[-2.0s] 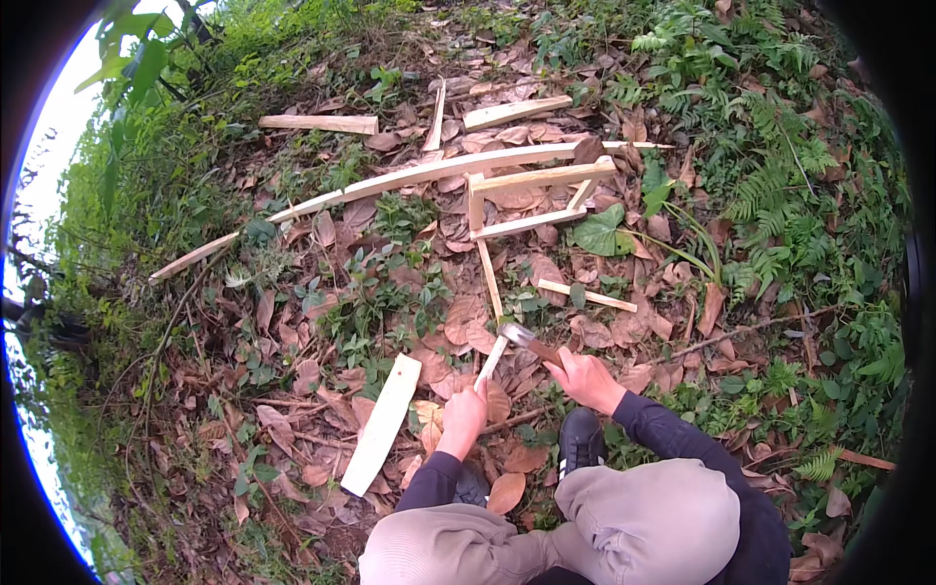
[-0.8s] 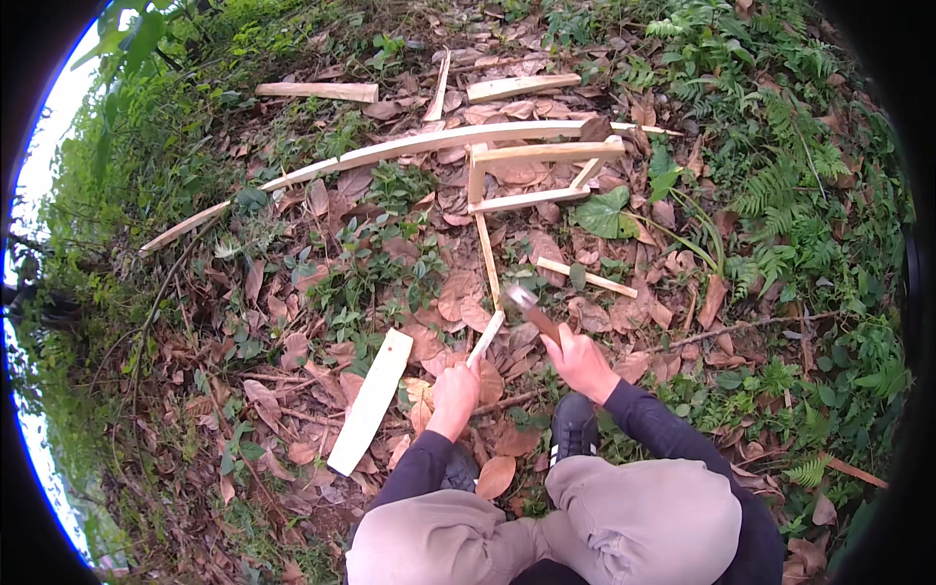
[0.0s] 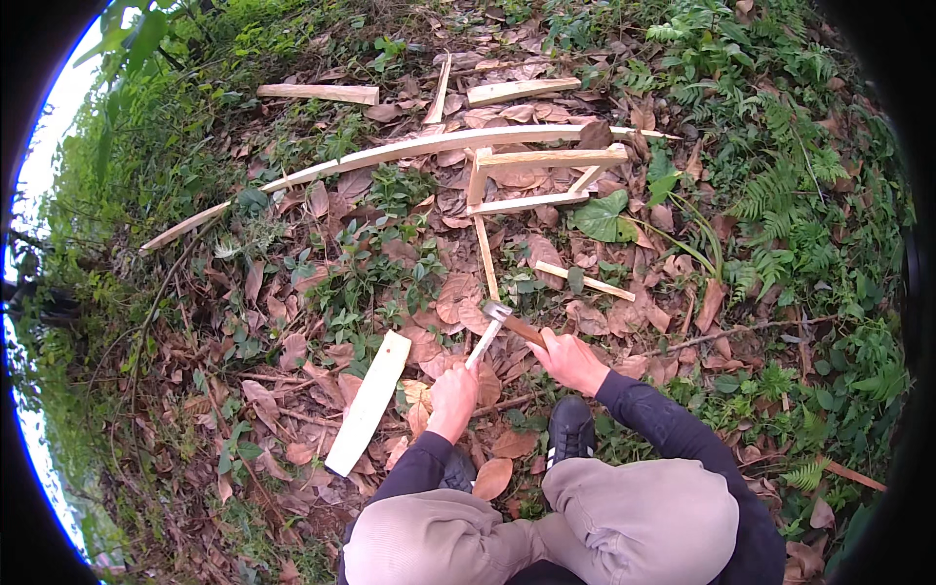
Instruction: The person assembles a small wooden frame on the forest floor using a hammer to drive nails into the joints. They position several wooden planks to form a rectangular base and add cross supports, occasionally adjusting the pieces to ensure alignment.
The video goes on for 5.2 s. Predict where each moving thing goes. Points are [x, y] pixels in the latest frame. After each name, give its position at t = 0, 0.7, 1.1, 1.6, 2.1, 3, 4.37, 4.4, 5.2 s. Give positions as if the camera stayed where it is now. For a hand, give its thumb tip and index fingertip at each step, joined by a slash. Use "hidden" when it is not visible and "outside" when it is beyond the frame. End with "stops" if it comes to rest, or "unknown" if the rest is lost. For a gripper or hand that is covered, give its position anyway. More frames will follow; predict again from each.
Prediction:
claw hammer with wooden handle: [522, 329] [544, 322] [537, 322] [557, 323] [539, 320] [543, 324] [555, 340] [550, 338] [543, 331]
right hand: [537, 347]/[549, 339] [554, 342]/[567, 338] [548, 345]/[556, 337] [561, 350]/[565, 337] [553, 343]/[569, 338] [553, 349]/[566, 344] stops

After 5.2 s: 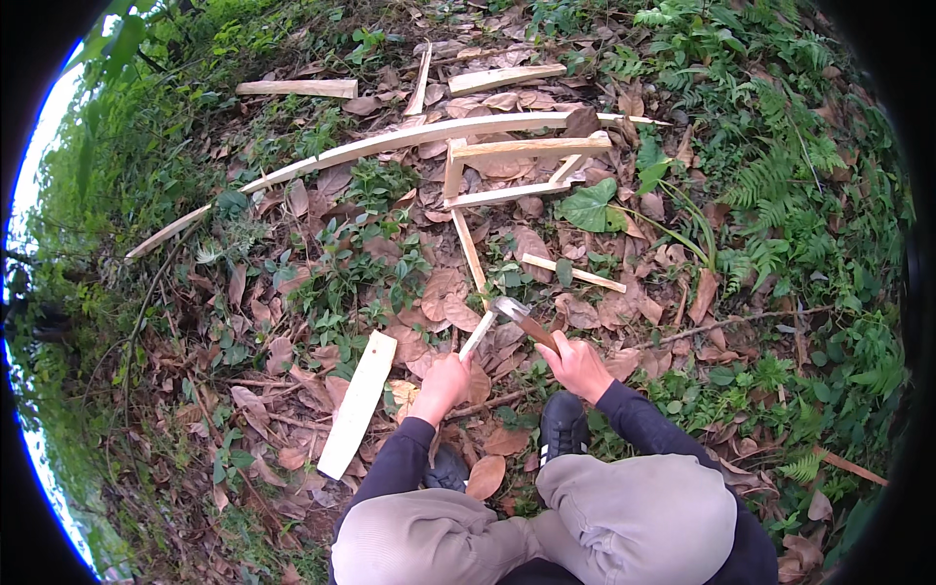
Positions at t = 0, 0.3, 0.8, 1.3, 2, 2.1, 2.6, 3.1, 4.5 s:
claw hammer with wooden handle: [532, 328] [538, 327] [539, 325] [539, 316] [552, 319] [539, 328] [534, 316] [561, 310] [555, 247]
left hand: [471, 353]/[457, 368] [473, 352]/[460, 366] [474, 352]/[460, 369] [470, 352]/[457, 368] [474, 353]/[460, 369] [475, 353]/[460, 370] [474, 349]/[458, 364] [475, 357]/[471, 370] [480, 299]/[491, 279]
right hand: [545, 348]/[558, 344] [548, 348]/[560, 344] [538, 345]/[552, 339] [543, 333]/[555, 327] [546, 343]/[561, 339] [541, 343]/[556, 337] [536, 334]/[549, 327] [556, 336]/[566, 337] [574, 279]/[578, 263]

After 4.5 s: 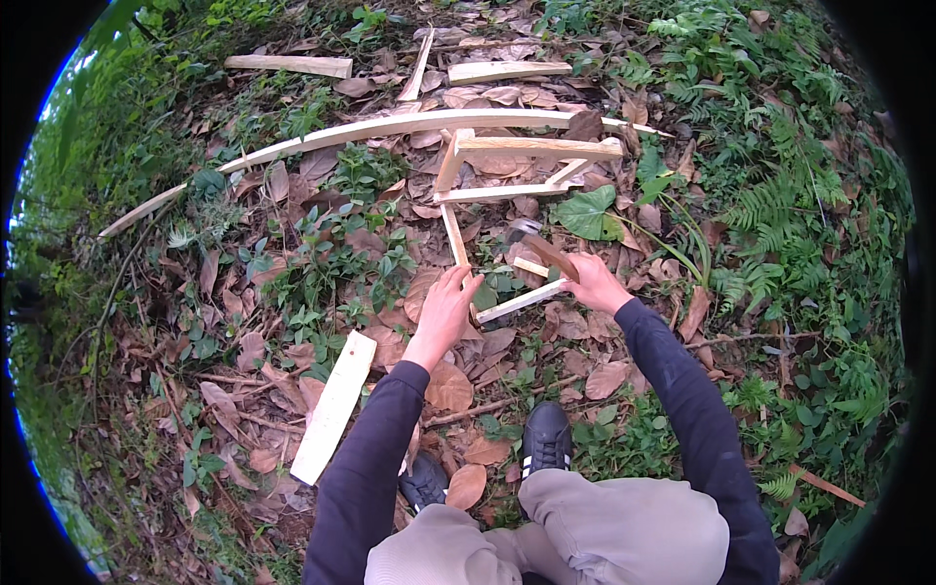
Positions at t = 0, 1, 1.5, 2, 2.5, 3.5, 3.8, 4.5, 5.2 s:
claw hammer with wooden handle: [547, 253] [555, 255] [578, 264] [575, 260] [570, 254] [576, 303] [538, 257] [509, 318] [502, 319]
small wooden frame: [488, 196] [495, 195] [502, 194] [496, 180] [476, 181] [463, 181] stops
left hand: [465, 303]/[478, 283] [452, 303]/[476, 278] [451, 199]/[425, 168] [439, 145]/[435, 126] [434, 202]/[417, 200] [504, 348]/[495, 349] [520, 318]/[523, 321] [457, 310]/[456, 272] [462, 301]/[463, 275]
right hand: [565, 288]/[570, 272] [562, 293]/[573, 275] [570, 300]/[580, 285] [563, 294]/[574, 281] [552, 284]/[569, 267] [567, 319]/[570, 325] [532, 282]/[543, 274] [510, 340]/[522, 344] [507, 339]/[520, 341]

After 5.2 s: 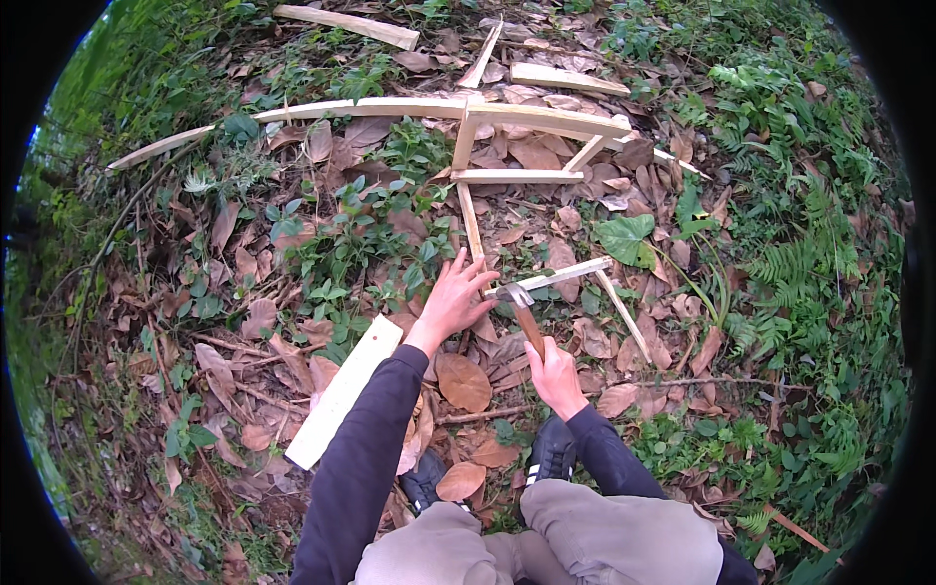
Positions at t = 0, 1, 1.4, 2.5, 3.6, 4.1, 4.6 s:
claw hammer with wooden handle: [529, 325] [524, 317] [522, 320] [535, 319] [521, 319] [540, 308] [519, 314]
left hand: [491, 301]/[496, 275] [489, 300]/[489, 288] [485, 307]/[486, 278] [462, 285]/[482, 272] stops
right hand: [533, 346]/[543, 350] [525, 341]/[537, 345] [524, 345]/[537, 344] [532, 340]/[545, 339] [532, 340]/[547, 337] [532, 331]/[547, 329] [531, 328]/[547, 325]

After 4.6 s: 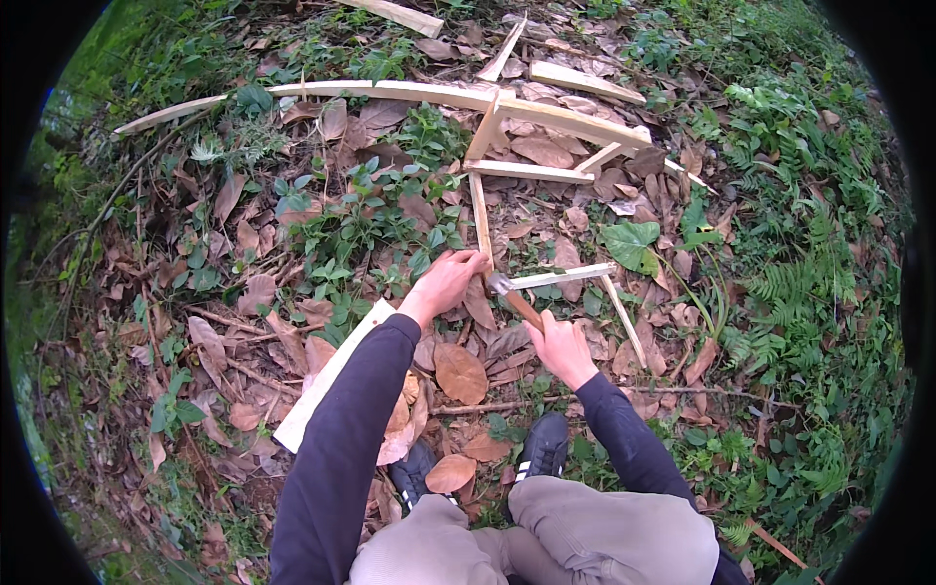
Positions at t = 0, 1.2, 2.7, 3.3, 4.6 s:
claw hammer with wooden handle: [521, 306] [576, 204] [643, 325] [653, 322] [588, 291]
small wooden frame: [518, 174] [531, 169] [467, 351] [500, 287] [513, 180]
left hand: [464, 275]/[487, 260] [474, 251]/[488, 220] [568, 254]/[541, 224] [574, 370]/[578, 307] [510, 108]/[502, 88]
right hand: [532, 320]/[548, 319] [568, 245]/[592, 233] [602, 353]/[612, 361] [595, 345]/[622, 353] [564, 299]/[566, 305]

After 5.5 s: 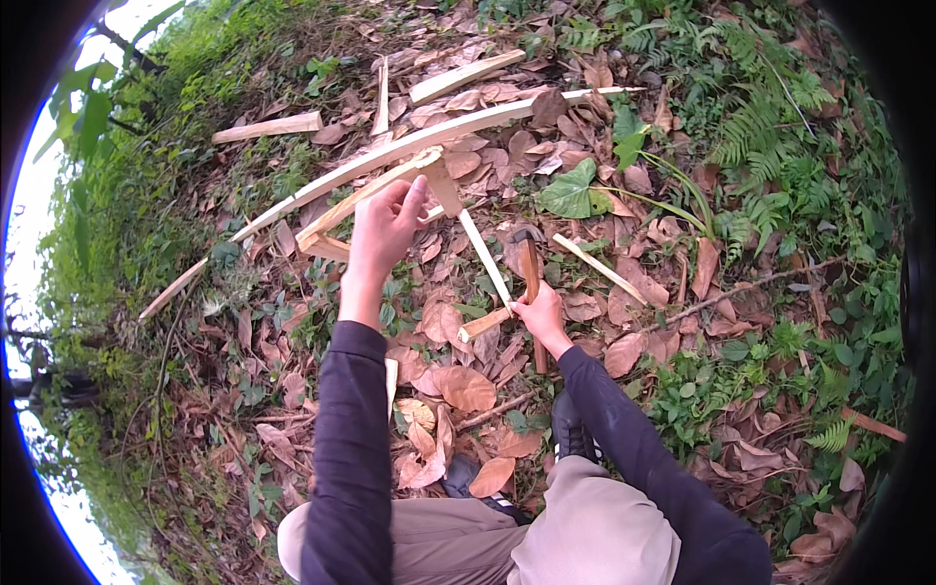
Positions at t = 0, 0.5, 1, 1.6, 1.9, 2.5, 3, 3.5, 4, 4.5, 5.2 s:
claw hammer with wooden handle: [531, 275] [531, 270] [526, 264] [551, 328] [547, 331] [535, 324] [542, 324] [536, 309] [552, 318] [532, 314] [539, 303]
small wooden frame: [427, 222] [412, 225] [421, 214] [415, 222] [419, 225] [416, 225] [418, 224] [414, 222] [408, 216] stops
left hand: [413, 187]/[420, 199] [447, 319]/[483, 317] [513, 288]/[521, 305] [468, 298]/[476, 301] [474, 297]/[481, 296] [472, 299]/[487, 305] [467, 299]/[479, 307] [461, 287]/[470, 293] [453, 265]/[454, 264] [477, 270]/[478, 290] [456, 274]/[458, 290]
right hand: [515, 304]/[530, 298] [510, 299]/[525, 293] [510, 296]/[526, 294] [554, 349]/[568, 350] [552, 353]/[565, 352] [546, 346]/[560, 342] [543, 346]/[557, 345] [531, 337]/[543, 340] [543, 338]/[551, 344] [530, 337]/[539, 343] [524, 327]/[533, 330]

